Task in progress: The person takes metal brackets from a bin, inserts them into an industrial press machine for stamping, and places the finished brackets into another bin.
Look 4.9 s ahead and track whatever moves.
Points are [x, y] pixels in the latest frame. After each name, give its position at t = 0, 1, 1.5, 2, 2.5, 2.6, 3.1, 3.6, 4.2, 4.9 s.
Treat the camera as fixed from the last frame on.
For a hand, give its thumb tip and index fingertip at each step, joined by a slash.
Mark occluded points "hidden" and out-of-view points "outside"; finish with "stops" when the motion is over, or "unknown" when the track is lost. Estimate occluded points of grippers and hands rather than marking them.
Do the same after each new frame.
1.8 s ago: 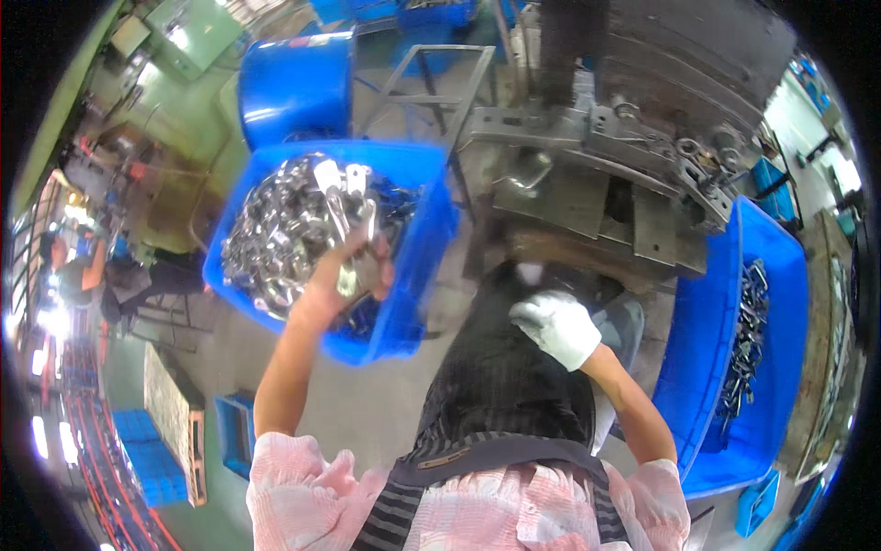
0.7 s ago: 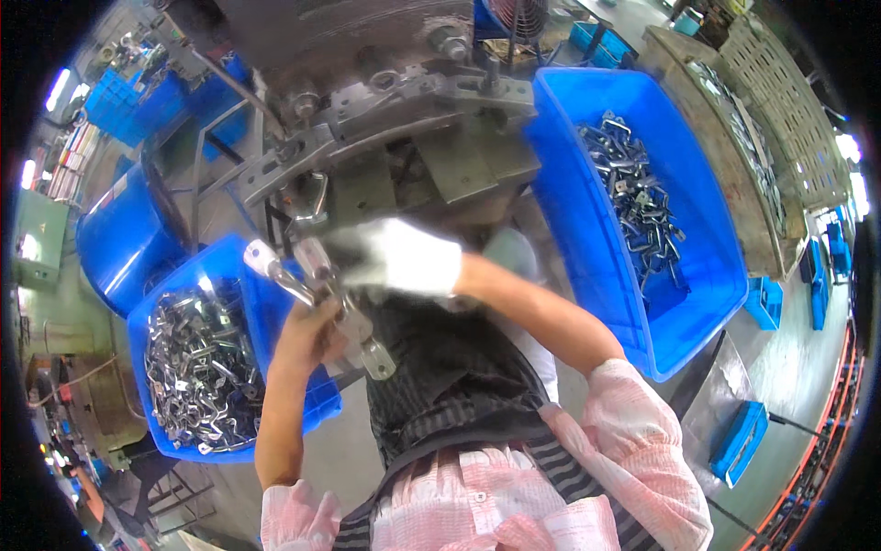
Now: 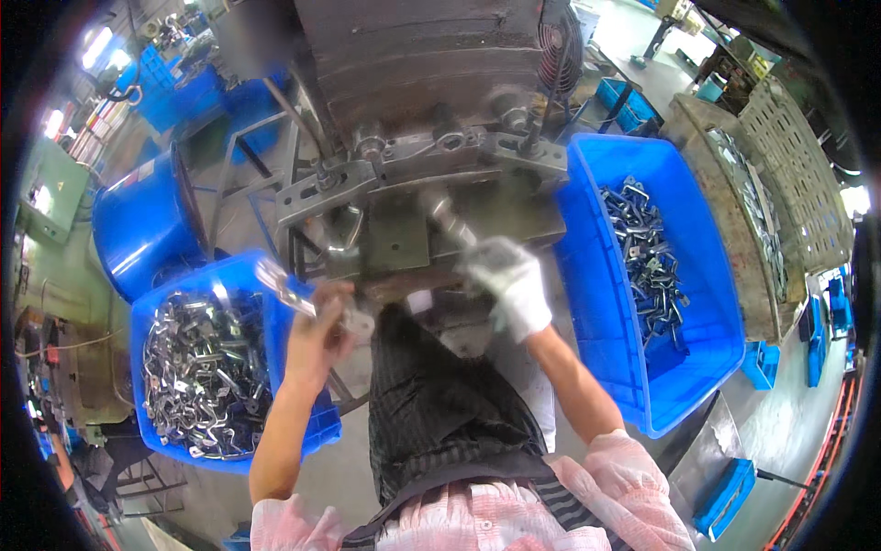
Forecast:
bent metal bracket: [458, 231] [451, 178] [451, 176] [481, 182] hidden hidden hidden hidden hidden hidden
bent metal bracket: [306, 303] [336, 323] [364, 326] [350, 283] [447, 360] [455, 410] [466, 201] [449, 179] [535, 197] hidden
bent metal bracket: hidden hidden hidden hidden hidden hidden hidden hidden [337, 289] [414, 310]
left hand: [338, 301]/[346, 285] [335, 302]/[358, 318] [354, 314]/[371, 316] [352, 288]/[374, 285] [447, 369]/[465, 368] [465, 420]/[481, 422] [251, 381]/[249, 372] [234, 361]/[232, 357] [323, 301]/[307, 307] [401, 346]/[393, 374]
right hand: [464, 266]/[466, 251] [439, 199]/[449, 205] [441, 196]/[447, 204] [474, 211]/[480, 195] [500, 349]/[480, 283] [491, 419]/[455, 391] [466, 230]/[471, 214] [440, 199]/[446, 194] [507, 220]/[516, 193] [420, 359]/[401, 316]

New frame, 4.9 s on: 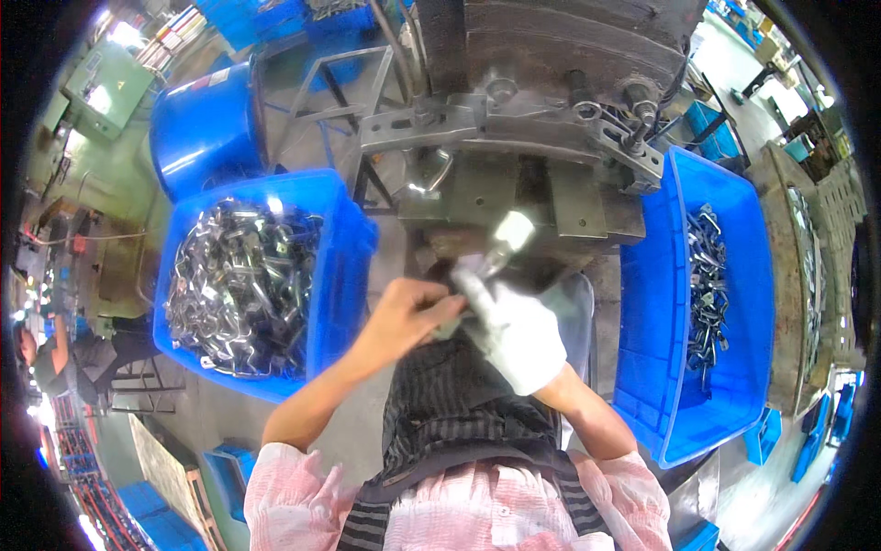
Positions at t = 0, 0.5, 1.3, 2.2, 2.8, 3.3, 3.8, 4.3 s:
blue plastic bin full of metal brackets: [251, 284] [251, 284] [251, 284] [251, 284] [259, 314] [259, 308] [265, 305] [279, 290]
bent metal bracket: [485, 270] [546, 150] [563, 177] [400, 352] [406, 359] hidden hidden hidden
left hand: [463, 304]/[444, 331] [320, 272]/[301, 237] [331, 276]/[317, 249] [312, 408]/[281, 404] [348, 377]/[339, 376] [356, 389]/[353, 411] [261, 368]/[256, 359] [247, 307]/[243, 296]
right hand: [475, 323]/[469, 273] [540, 168]/[537, 173] [547, 178]/[550, 175] [391, 287]/[382, 285] [357, 259]/[359, 273] [370, 286]/[368, 284] [373, 288]/[375, 289] [441, 297]/[438, 293]

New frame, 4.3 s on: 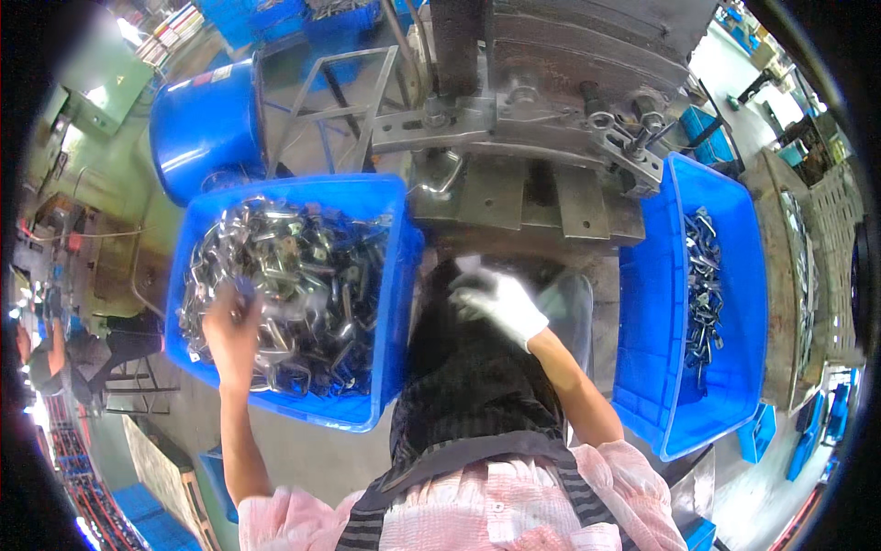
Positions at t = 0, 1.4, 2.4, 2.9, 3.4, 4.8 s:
bent metal bracket: hidden hidden [490, 234] [575, 183] [561, 156] hidden
left hand: [260, 304]/[256, 292] [324, 318]/[323, 309] [485, 250]/[488, 269] [353, 265]/[350, 259] [352, 328]/[351, 322] [350, 262]/[358, 260]
right hand: [459, 295]/[454, 290] [554, 170]/[548, 171] [645, 254]/[675, 205] [579, 211]/[579, 213] [553, 174]/[555, 174] [595, 253]/[591, 242]

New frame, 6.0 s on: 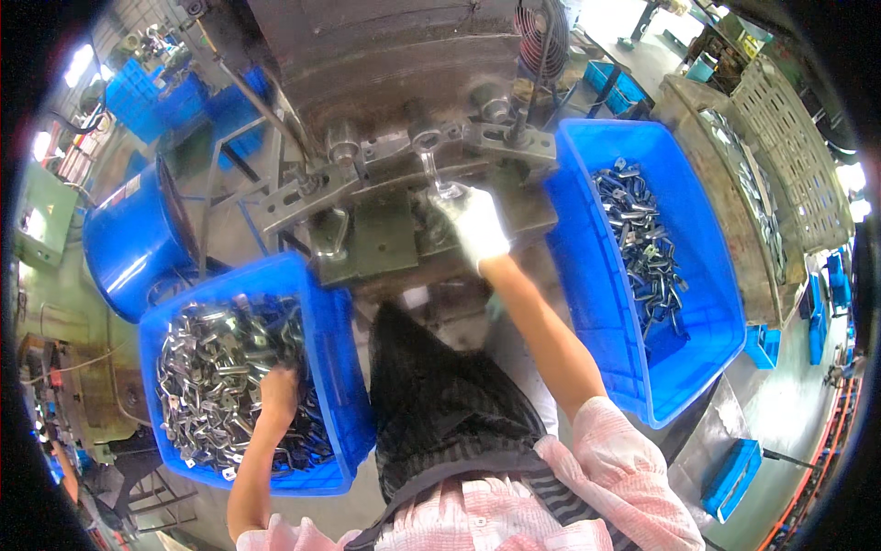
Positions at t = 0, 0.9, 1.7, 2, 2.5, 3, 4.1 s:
bent metal bracket: hidden [371, 294] [434, 218] [437, 174] [441, 186] [604, 173] hidden
left hand: [288, 393]/[290, 373] [337, 362]/[344, 336] [317, 340]/[307, 315] [307, 398]/[307, 387] [312, 389]/[313, 380] [266, 371]/[263, 366] [286, 348]/[292, 329]
right hand: [428, 197]/[426, 197] [575, 241]/[581, 206] [428, 260]/[431, 254] [432, 197]/[429, 196] [427, 197]/[424, 196] [587, 187]/[587, 173] [435, 193]/[434, 194]

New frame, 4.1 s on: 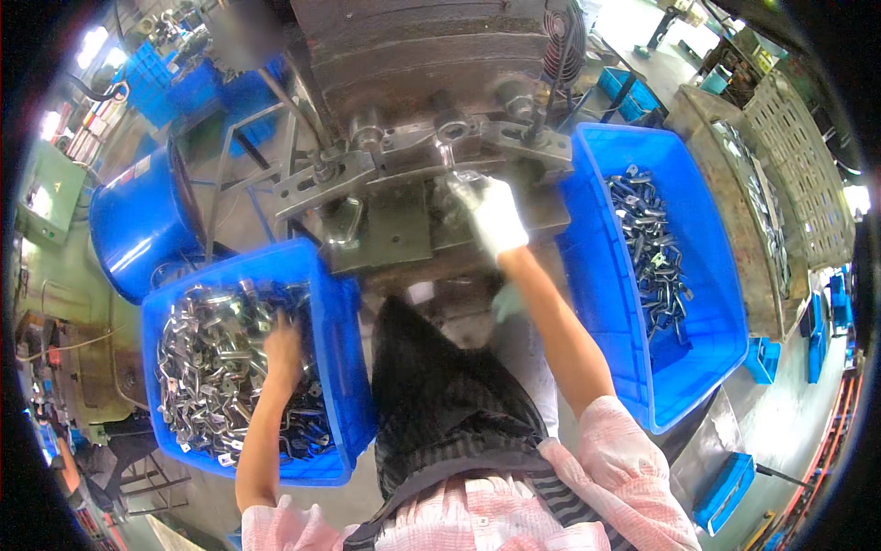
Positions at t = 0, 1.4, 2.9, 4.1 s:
bent metal bracket: hidden [380, 315] [456, 184] hidden
left hand: [290, 338]/[296, 319] [326, 374]/[340, 370] [277, 336]/[274, 331] [288, 327]/[282, 306]
right hand: [449, 188]/[448, 188] [442, 308]/[428, 300] [446, 191]/[442, 188] [463, 210]/[460, 208]

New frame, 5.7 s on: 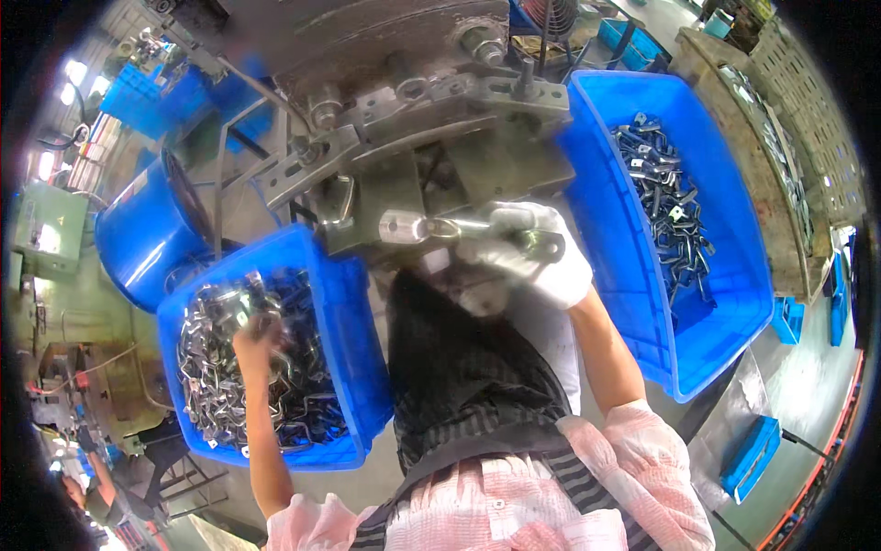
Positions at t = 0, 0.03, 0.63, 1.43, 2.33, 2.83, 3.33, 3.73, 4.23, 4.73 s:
bent metal bracket: [465, 230] [465, 231] [633, 135] hidden hidden hidden hidden hidden hidden hidden
bent metal bracket: hidden hidden [308, 318] [436, 163] [448, 143] [639, 142] hidden hidden hidden hidden
bent metal bracket: hidden hidden hidden hidden hidden [322, 274] [425, 349] [437, 144] [434, 133] [443, 133]
left hand: [274, 326]/[274, 317] [273, 328]/[272, 318] [319, 369]/[321, 358] [279, 319]/[272, 301] [294, 328]/[297, 319] [282, 332]/[288, 316] [354, 368]/[353, 359] [290, 333]/[293, 306] [308, 294]/[305, 283] [257, 316]/[263, 303]
right hand: [471, 257]/[481, 246] [471, 258]/[482, 247] [633, 164]/[647, 126] [441, 192]/[442, 192] [430, 154]/[436, 153] [628, 162]/[653, 127] [453, 312]/[426, 304] [437, 174]/[441, 164] [430, 153]/[434, 152] [440, 155]/[446, 148]

